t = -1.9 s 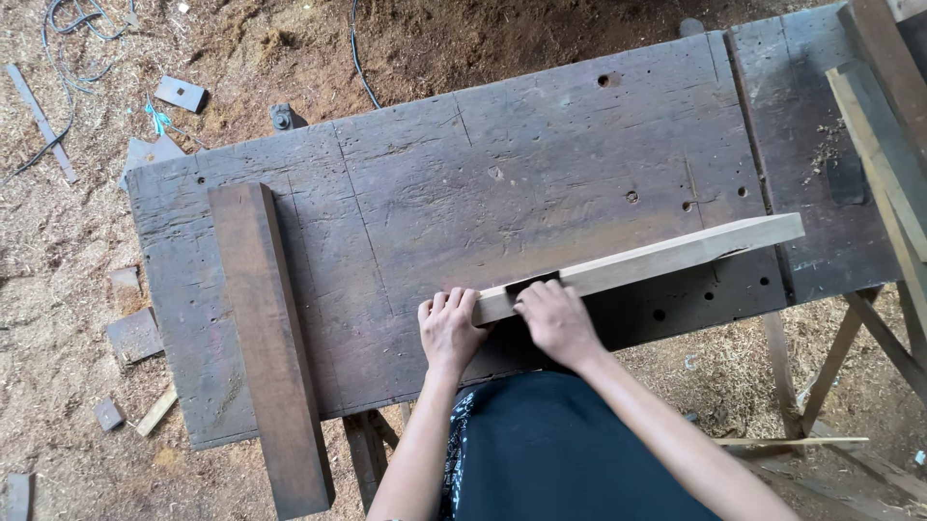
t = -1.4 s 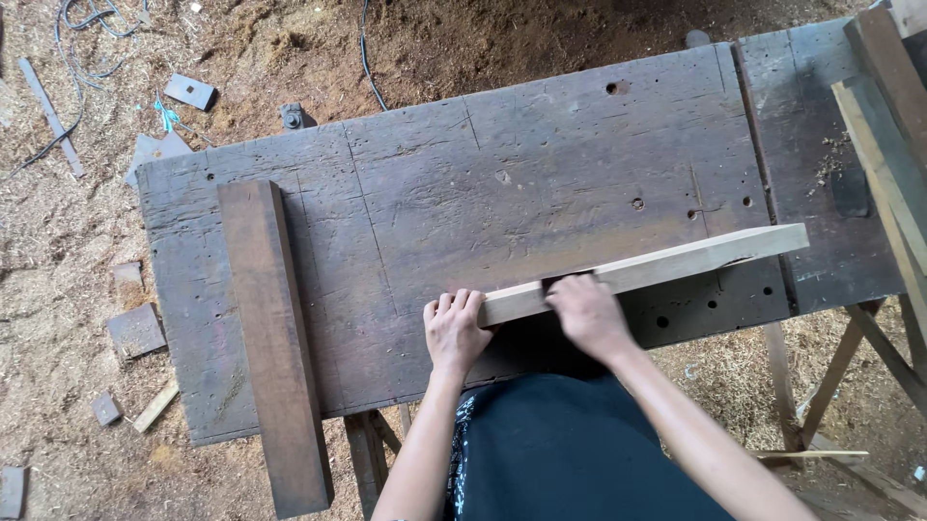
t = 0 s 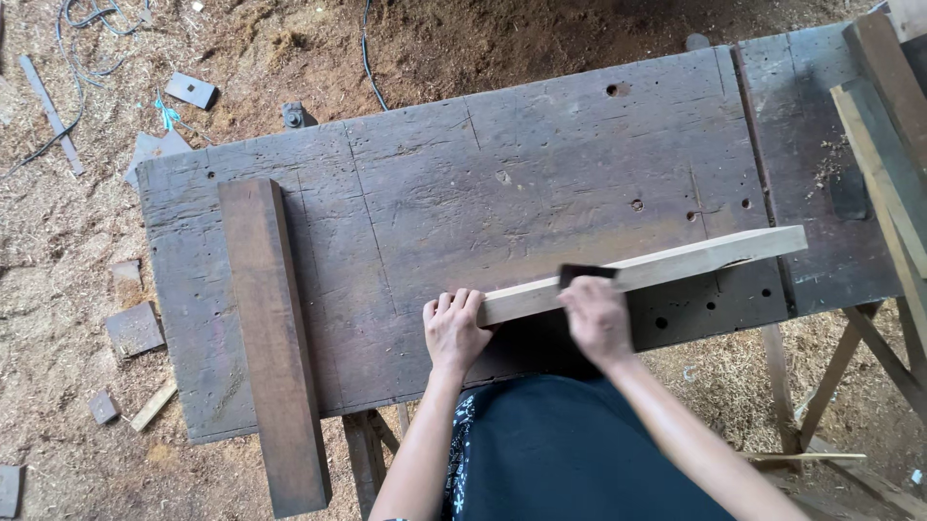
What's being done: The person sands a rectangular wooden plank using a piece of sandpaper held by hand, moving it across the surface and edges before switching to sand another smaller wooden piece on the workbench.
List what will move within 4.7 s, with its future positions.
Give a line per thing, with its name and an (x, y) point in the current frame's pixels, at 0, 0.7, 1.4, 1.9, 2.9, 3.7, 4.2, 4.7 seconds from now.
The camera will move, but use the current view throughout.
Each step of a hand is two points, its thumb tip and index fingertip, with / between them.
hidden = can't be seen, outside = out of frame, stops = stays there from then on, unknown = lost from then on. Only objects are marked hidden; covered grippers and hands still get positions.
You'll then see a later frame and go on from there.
dark sandpaper piece: (587, 278) (496, 291) (467, 306) (459, 303) (497, 295) (574, 300) (542, 297) (592, 278)
left hand: (486, 322)/(480, 299) (475, 337)/(463, 299) (465, 333)/(447, 298) (456, 322)/(445, 303) (456, 336)/(456, 305) (520, 338)/(502, 285) (503, 322)/(504, 293) (506, 328)/(503, 298)
right hand: (561, 295)/(566, 296) (487, 327)/(489, 319) (466, 338)/(466, 333) (448, 339)/(449, 330) (505, 332)/(500, 324) (552, 324)/(549, 318) (541, 330)/(530, 316) (578, 298)/(573, 279)

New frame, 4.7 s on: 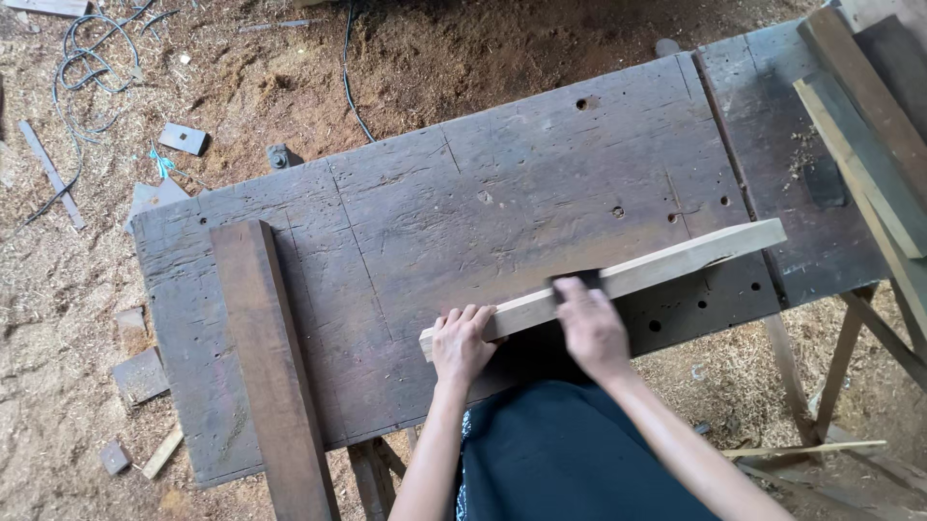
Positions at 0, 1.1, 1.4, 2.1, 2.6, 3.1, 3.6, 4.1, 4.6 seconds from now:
dark sandpaper piece: (577, 285) (567, 298) (561, 298) (601, 274) (533, 296) (502, 311) (448, 331) (558, 290) (654, 256)
left hand: (497, 341)/(491, 311) (498, 340)/(493, 310) (496, 338)/(496, 308) (499, 338)/(495, 309) (498, 340)/(494, 308) (457, 355)/(448, 307) (441, 350)/(429, 317) (487, 354)/(462, 297) (516, 325)/(509, 300)
right hand: (564, 306)/(558, 288) (572, 328)/(568, 298) (562, 332)/(558, 309) (582, 297)/(582, 293) (537, 336)/(534, 330) (503, 346)/(506, 341) (450, 366)/(426, 356) (550, 319)/(552, 292) (621, 275)/(625, 259)

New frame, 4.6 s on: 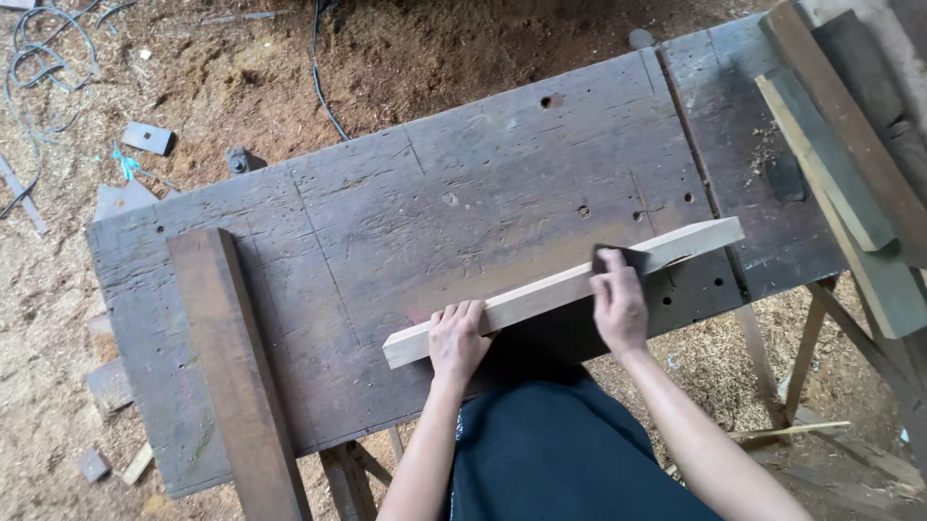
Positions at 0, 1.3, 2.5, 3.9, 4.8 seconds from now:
light wooden plank: (565, 288) (573, 286) (576, 286) (544, 285) (380, 347)
dark sandpaper piece: (618, 260) (586, 265) (530, 264) (535, 245) (535, 245)
left hand: (488, 330)/(480, 305) (488, 328)/(489, 302) (492, 329)/(487, 307) (475, 350)/(471, 334) (358, 451)/(355, 436)
right hand: (588, 279)/(592, 263) (577, 298)/(574, 297) (536, 272)/(536, 268) (588, 271)/(560, 251) (412, 309)/(381, 308)

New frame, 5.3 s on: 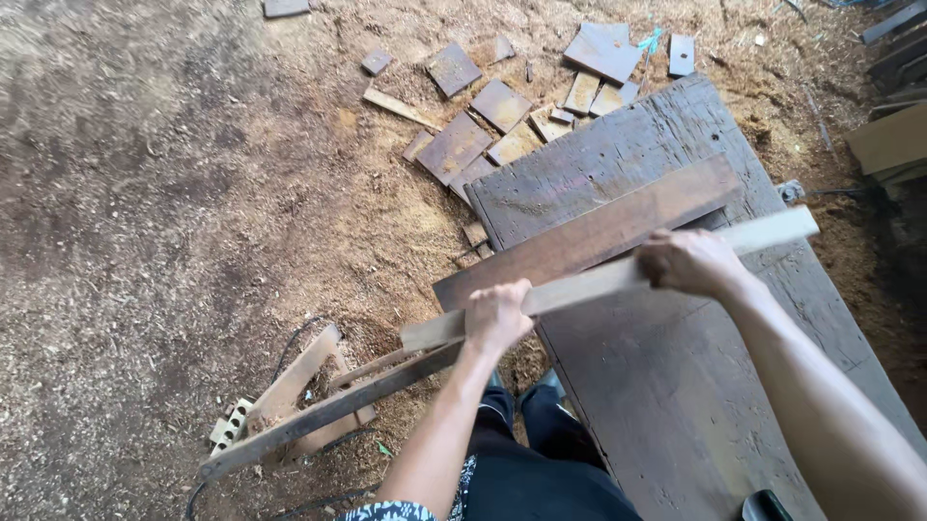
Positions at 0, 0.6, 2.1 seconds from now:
light wooden plank: (611, 278) (560, 223) (585, 181)
left hand: (525, 308)/(525, 298) (517, 276)/(490, 212) (545, 243)/(517, 194)
right hand: (657, 285)/(640, 254) (595, 204)/(582, 168) (572, 212)/(580, 162)

